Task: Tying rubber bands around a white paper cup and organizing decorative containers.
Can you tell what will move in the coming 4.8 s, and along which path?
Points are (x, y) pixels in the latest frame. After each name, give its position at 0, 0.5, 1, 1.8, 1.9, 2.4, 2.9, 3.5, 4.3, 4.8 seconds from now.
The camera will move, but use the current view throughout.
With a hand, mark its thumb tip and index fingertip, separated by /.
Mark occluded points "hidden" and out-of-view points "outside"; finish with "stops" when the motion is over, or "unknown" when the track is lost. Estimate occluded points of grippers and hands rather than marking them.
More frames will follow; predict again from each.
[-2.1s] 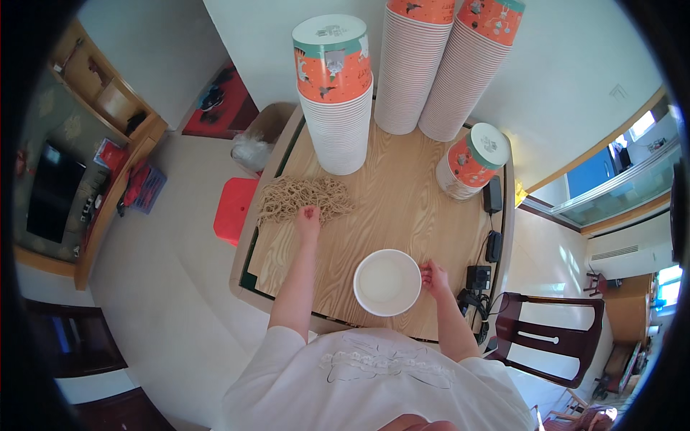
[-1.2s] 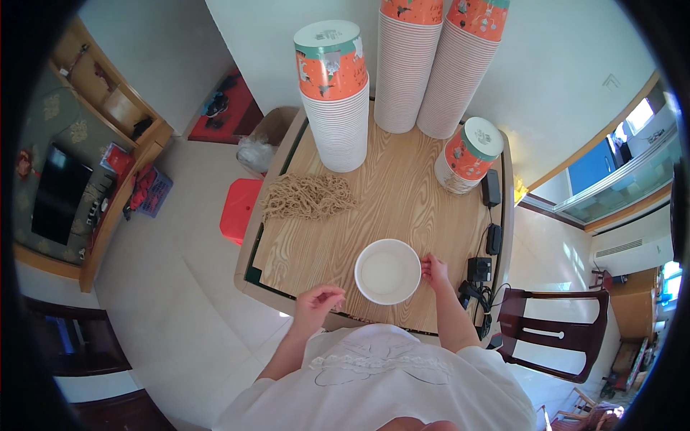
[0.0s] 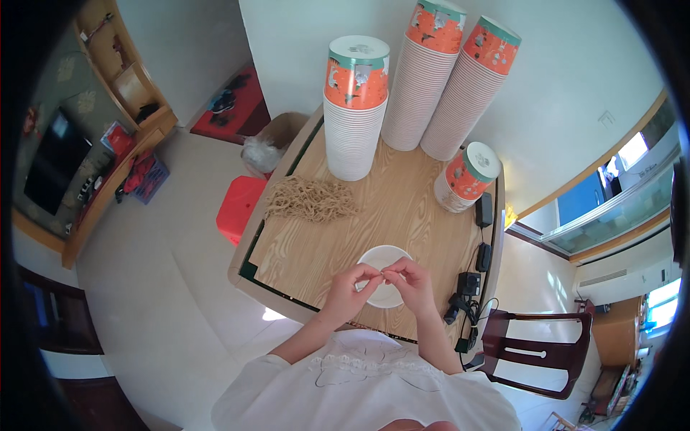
paper tub with white interior: (385, 276) (385, 276) (385, 276) (385, 276) (385, 276) (386, 276) (357, 287) stops
piece of tan twine: (383, 274) (388, 271) (393, 287) (394, 277) (392, 278) (328, 255) (373, 281) (379, 280) stops
left hand: (380, 282)/(378, 274) (379, 279)/(377, 275) (388, 290)/(388, 287) (390, 280)/(389, 276) (389, 279)/(388, 277) (331, 247)/(331, 248) (373, 283)/(371, 283) stops
right hand: (386, 276)/(385, 273) (404, 266)/(398, 276) (398, 281)/(399, 292) (399, 279)/(398, 280) (398, 280)/(397, 280) (406, 256)/(410, 250) (385, 287)/(388, 278) (398, 277)/(394, 278) (388, 281)/(388, 280) (391, 284)/(388, 280)

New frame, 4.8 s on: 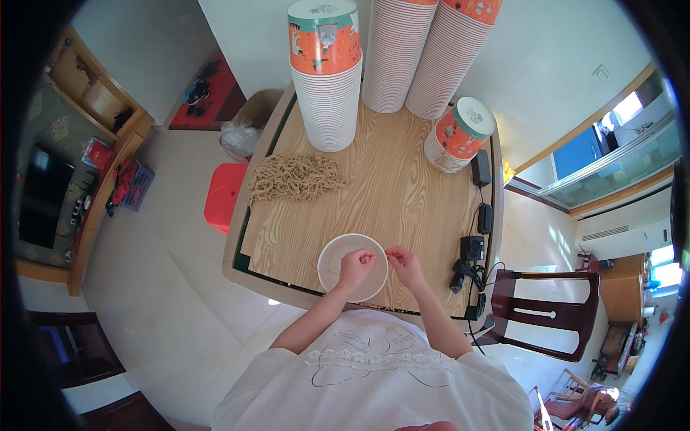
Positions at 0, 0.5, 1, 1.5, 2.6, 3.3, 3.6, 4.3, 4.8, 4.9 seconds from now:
right hand: (390, 257)/(387, 253) (389, 259)/(386, 254) (386, 257)/(385, 252) (385, 259)/(382, 253) (397, 240)/(396, 236) (382, 248)/(384, 256) (384, 253)/(385, 255) (392, 250)/(391, 247) (388, 259)/(386, 254) (387, 259)/(386, 254)

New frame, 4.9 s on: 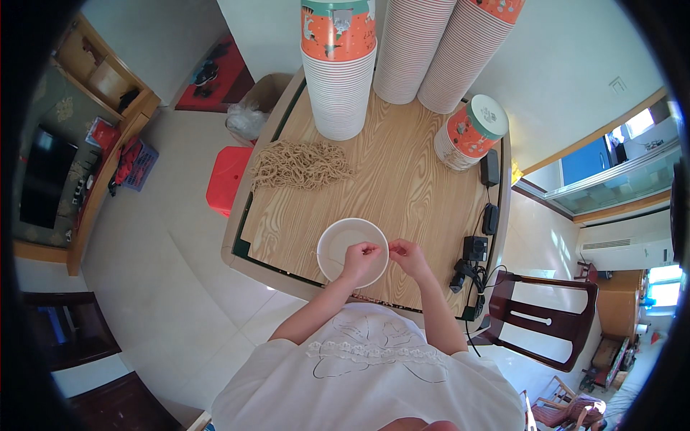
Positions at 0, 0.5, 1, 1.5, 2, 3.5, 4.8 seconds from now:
right hand: (390, 254)/(388, 248) (389, 254)/(388, 248) (397, 240)/(396, 240) (391, 239)/(389, 254) (387, 243)/(389, 256) (382, 254)/(383, 253) (398, 243)/(398, 244)

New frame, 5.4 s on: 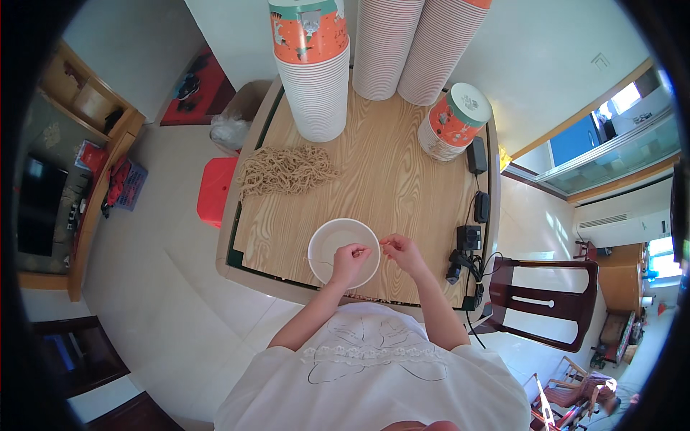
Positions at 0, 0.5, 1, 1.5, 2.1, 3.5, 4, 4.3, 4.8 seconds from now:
paper tub with white interior: (344, 253) (344, 253) (344, 253) (343, 253) (379, 276) stops
piece of tan twine: (371, 250) (373, 249) (374, 248) (376, 238) (377, 237) (380, 244) (380, 240) (377, 240) (384, 237)
left hand: (369, 251)/(366, 250) (370, 250)/(368, 249) (371, 249)/(369, 249) (371, 249)/(373, 232) (375, 246)/(370, 243) (382, 252)/(377, 245) stops
right hand: (385, 247)/(382, 244) (381, 250)/(379, 246) (379, 250)/(378, 248) (380, 244)/(381, 244) (381, 237)/(384, 236) (385, 241)/(387, 239) (383, 239)/(386, 237) (381, 237)/(384, 235) (386, 234)/(389, 232)

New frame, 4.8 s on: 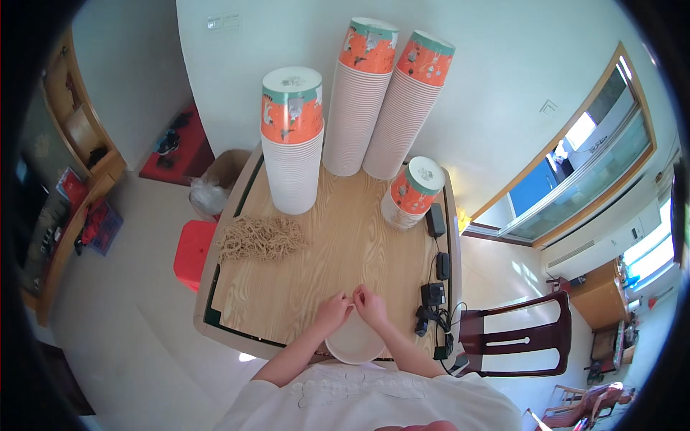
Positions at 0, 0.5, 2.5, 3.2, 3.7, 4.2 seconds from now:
piece of tan twine: (353, 298) (345, 302) (341, 314) (346, 308) stops
left hand: (351, 308)/(350, 304) (344, 310)/(342, 307) (335, 319)/(333, 317) (342, 310)/(341, 308) (336, 312)/(340, 314) (341, 314)/(344, 310)

